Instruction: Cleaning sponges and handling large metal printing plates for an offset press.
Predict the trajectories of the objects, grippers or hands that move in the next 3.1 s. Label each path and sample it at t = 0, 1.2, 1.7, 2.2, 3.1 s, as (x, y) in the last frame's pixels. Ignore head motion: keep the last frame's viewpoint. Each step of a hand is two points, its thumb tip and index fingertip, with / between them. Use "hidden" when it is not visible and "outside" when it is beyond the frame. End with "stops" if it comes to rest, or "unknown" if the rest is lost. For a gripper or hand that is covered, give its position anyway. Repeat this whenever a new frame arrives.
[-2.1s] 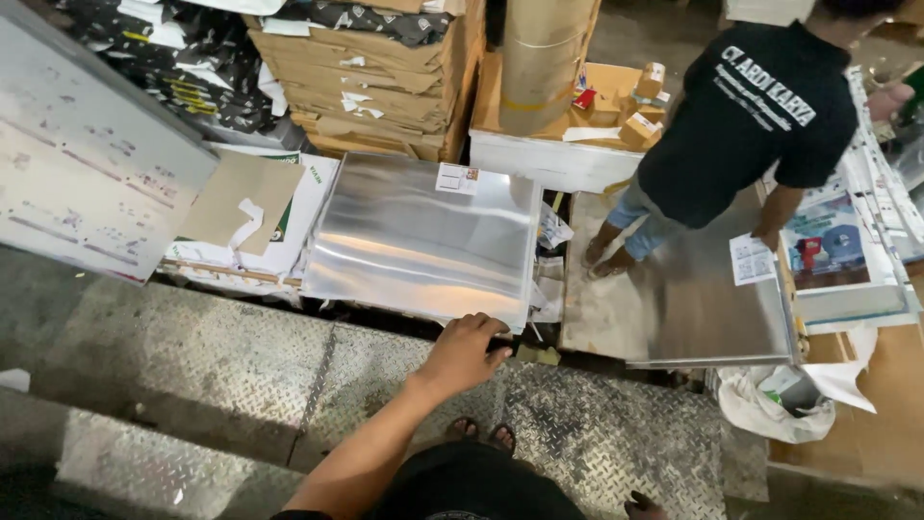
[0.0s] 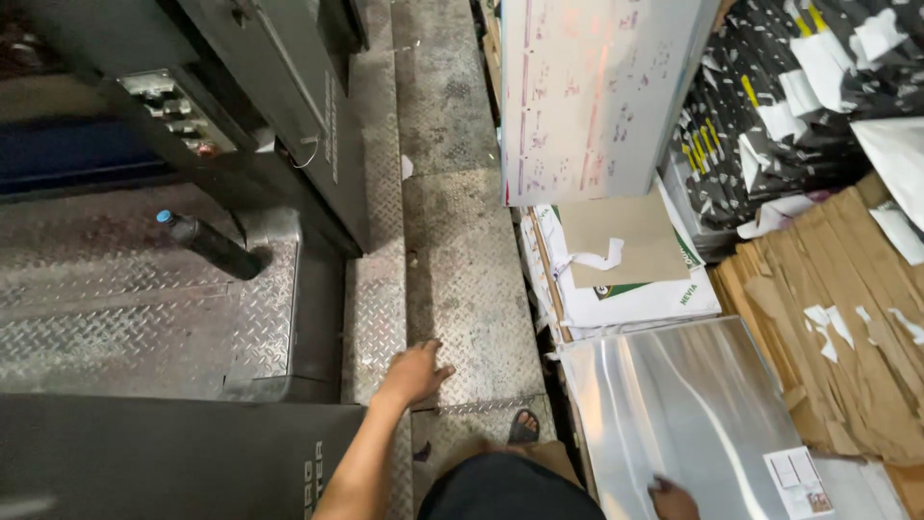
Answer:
dark bottle with blue cap: (211, 246) hidden hidden hidden (491, 181)
right hand: (646, 482)/(653, 468) (554, 382)/(563, 376) (556, 390)/(567, 387) (552, 307)/(563, 295) (468, 222)/(514, 186)

